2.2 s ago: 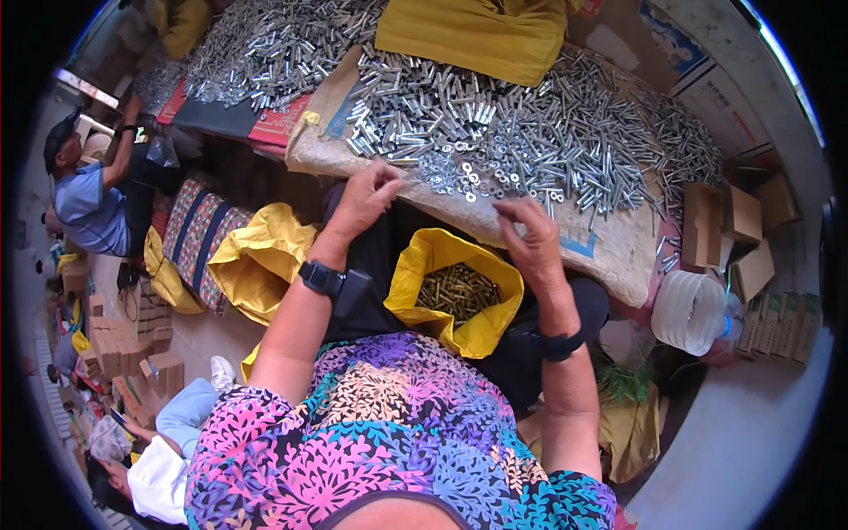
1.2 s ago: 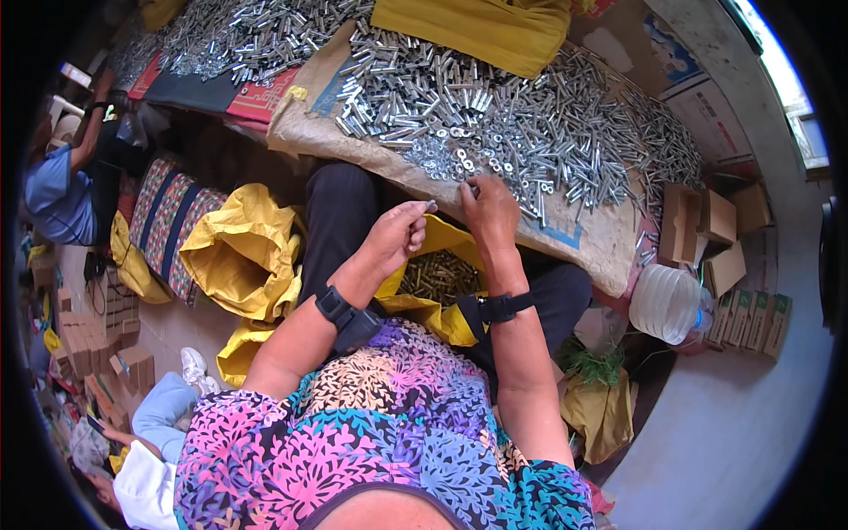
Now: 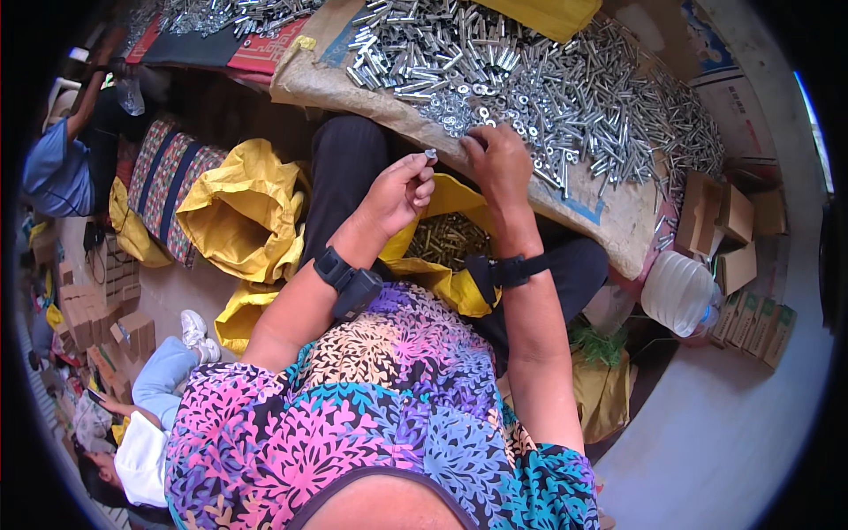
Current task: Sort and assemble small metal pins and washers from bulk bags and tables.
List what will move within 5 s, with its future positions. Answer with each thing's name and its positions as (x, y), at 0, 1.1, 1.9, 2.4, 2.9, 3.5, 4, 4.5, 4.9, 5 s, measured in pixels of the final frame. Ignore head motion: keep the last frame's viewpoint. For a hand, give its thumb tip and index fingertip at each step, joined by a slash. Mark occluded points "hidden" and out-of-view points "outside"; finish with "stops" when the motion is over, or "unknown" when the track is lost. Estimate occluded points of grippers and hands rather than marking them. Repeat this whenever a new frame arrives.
metal sleeve bolt: (429, 156) (444, 182) (443, 183) (443, 184) (448, 200) (451, 207) (457, 213) hidden hidden hidden
left hand: (421, 158)/(433, 163) (435, 181)/(440, 187) (437, 182)/(440, 189) (437, 184)/(441, 190) (441, 193)/(447, 200) (447, 200)/(452, 207) (471, 215)/(475, 215) (402, 107)/(391, 95) (411, 109)/(398, 97) (412, 109)/(403, 97)
right hand: (467, 141)/(475, 136) (461, 179)/(460, 176) (518, 154)/(521, 142) (473, 181)/(472, 169) (460, 203)/(455, 191) (461, 208)/(462, 201) (468, 204)/(455, 187) (494, 193)/(489, 184) (482, 197)/(478, 192) (479, 199)/(476, 193)

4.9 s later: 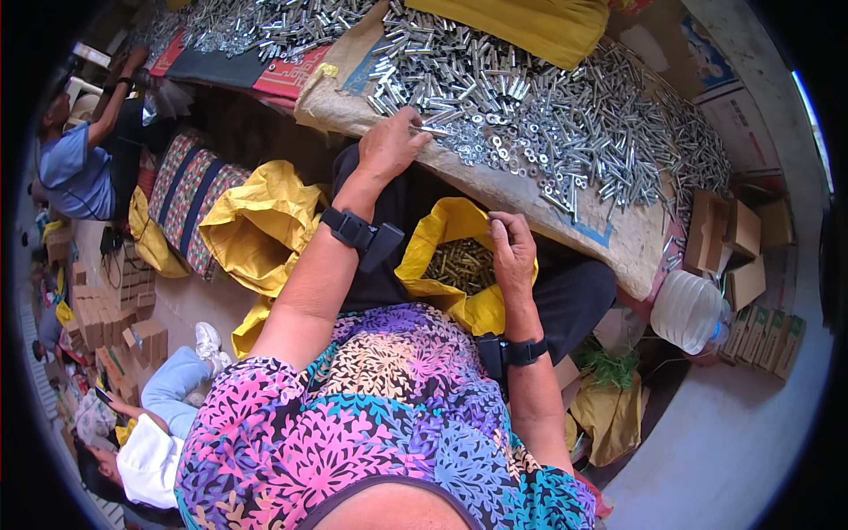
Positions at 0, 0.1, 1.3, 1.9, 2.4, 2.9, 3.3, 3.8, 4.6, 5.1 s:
metal sleeve bolt: (424, 129) (429, 127) (471, 206) (466, 197) (465, 201) (455, 189) (436, 181) (441, 185) (453, 196) (472, 202)
left hand: (429, 137)/(417, 125) (430, 136)/(421, 124) (465, 204)/(471, 209) (460, 195)/(467, 200) (457, 197)/(463, 204) (449, 191)/(453, 197) (427, 182)/(437, 185) (431, 186)/(442, 189) (446, 196)/(451, 203) (465, 202)/(468, 210)
right hand: (496, 222)/(492, 217) (494, 223)/(491, 218) (483, 201)/(481, 201) (517, 180)/(521, 178) (475, 202)/(476, 195) (475, 183)/(478, 174) (464, 159)/(468, 152) (474, 157)/(481, 141) (460, 197)/(464, 179) (496, 203)/(495, 184)

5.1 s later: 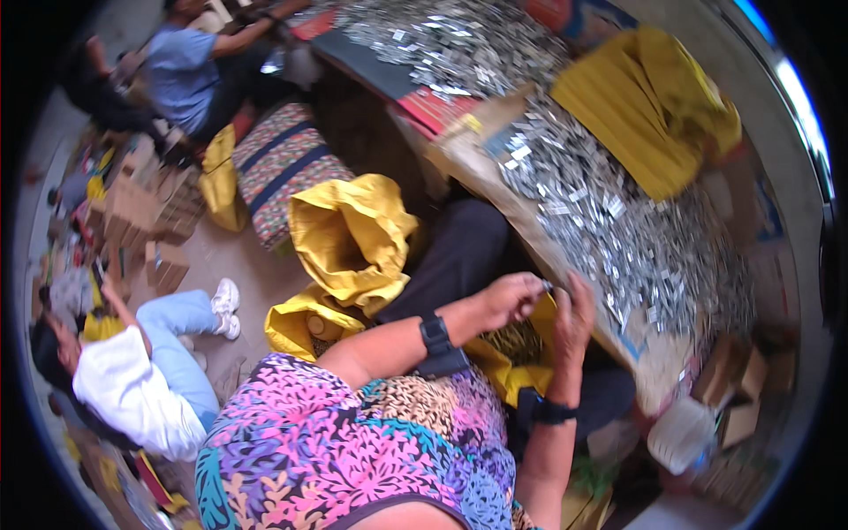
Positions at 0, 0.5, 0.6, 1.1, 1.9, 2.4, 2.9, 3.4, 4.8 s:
metal sleeve bolt: (546, 285) (542, 281) (543, 281) (538, 281) (539, 303) (539, 302) (539, 312) stops
left hand: (541, 282)/(541, 290) (539, 279)/(540, 285) (540, 278)/(541, 286) (534, 280)/(537, 285) (533, 295)/(536, 303) (534, 295)/(536, 304) (536, 304)/(535, 313) stops
right hand: (565, 292)/(570, 276) (604, 284)/(610, 275) (604, 285)/(610, 276) (594, 286)/(600, 278) (546, 308)/(546, 296) (545, 307)/(548, 296) (545, 314)/(549, 310) (547, 317)/(546, 308) (543, 321)/(547, 312)

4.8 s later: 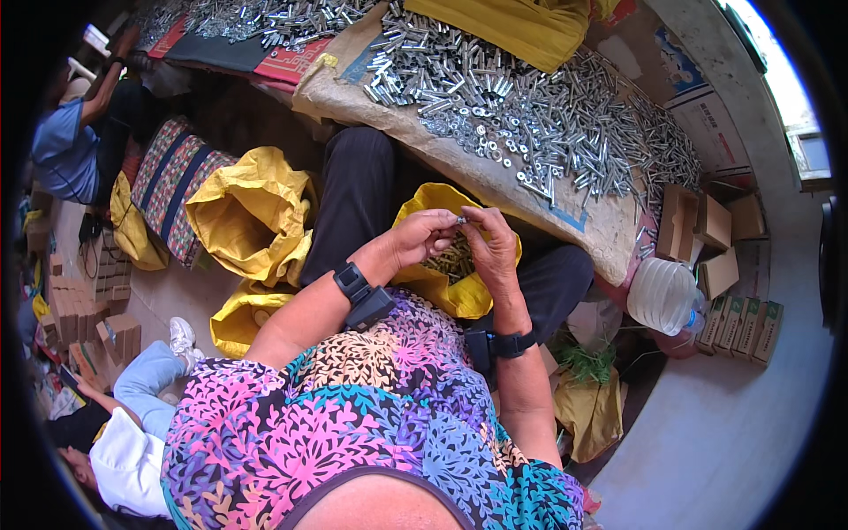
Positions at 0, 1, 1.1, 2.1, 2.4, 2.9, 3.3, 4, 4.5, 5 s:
metal sleeve bolt: hidden (422, 117) (419, 113) (461, 205) (462, 196) (457, 190) (454, 195) (446, 195) stops
left hand: (453, 215)/(457, 224) (428, 132)/(424, 125) (423, 120)/(417, 114) (452, 207)/(451, 206) (454, 196)/(464, 201) (447, 190)/(460, 192) (446, 194)/(455, 196) (444, 192)/(447, 198) stops
right hand: (466, 224)/(466, 214) (498, 202)/(493, 194) (495, 204)/(491, 196) (474, 198)/(471, 197) (482, 185)/(483, 182) (494, 173)/(500, 167) (506, 183)/(508, 183) (457, 198)/(458, 191) (472, 155)/(475, 149) (487, 170)/(491, 170)

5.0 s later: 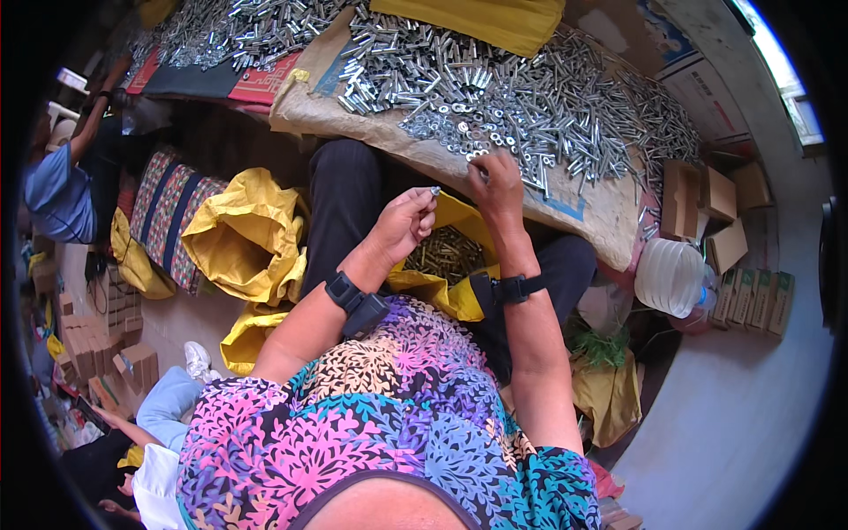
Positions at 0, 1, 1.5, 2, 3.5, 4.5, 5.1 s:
metal sleeve bolt: (435, 192) (443, 197) (442, 198) (444, 210) (450, 217) stops
left hand: (427, 192)/(431, 198) (435, 197)/(437, 204) (435, 198)/(438, 203) (437, 205)/(442, 212) (443, 213)/(443, 222) stops
right hand: (474, 167)/(478, 167) (484, 182)/(486, 172) (492, 170)/(494, 163) (454, 214)/(448, 201) (458, 218)/(456, 207) (460, 229)/(452, 221) (457, 229)/(457, 217)

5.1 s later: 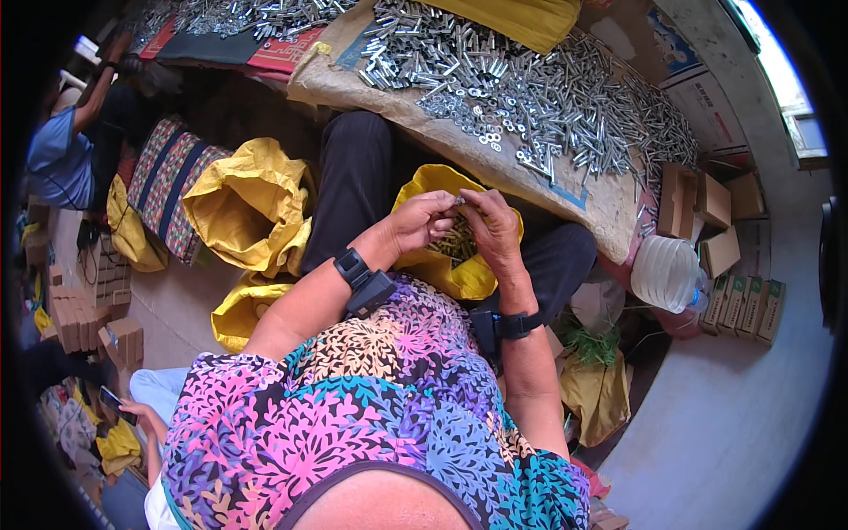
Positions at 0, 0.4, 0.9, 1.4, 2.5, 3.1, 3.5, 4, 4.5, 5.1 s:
metal sleeve bolt: (457, 201) (472, 217) (456, 201) (467, 221) hidden hidden hidden hidden hidden hidden
metal sleeve bolt: hidden hidden hidden hidden (422, 102) (441, 143) (466, 180) (459, 169) (457, 170) (449, 161)
left hand: (450, 196)/(453, 203) (468, 212)/(468, 221) (453, 199)/(453, 205) (460, 215)/(462, 211) (426, 105)/(415, 100) (441, 142)/(438, 143) (461, 181)/(463, 185) (450, 167)/(457, 174) (450, 171)/(454, 176) (441, 162)/(446, 168)
right hand: (466, 208)/(466, 196) (475, 197)/(475, 190) (482, 190)/(474, 163) (505, 183)/(487, 163) (487, 189)/(489, 174) (487, 174)/(488, 163) (479, 176)/(473, 176) (499, 160)/(504, 154) (489, 164)/(494, 160) (465, 162)/(467, 153)

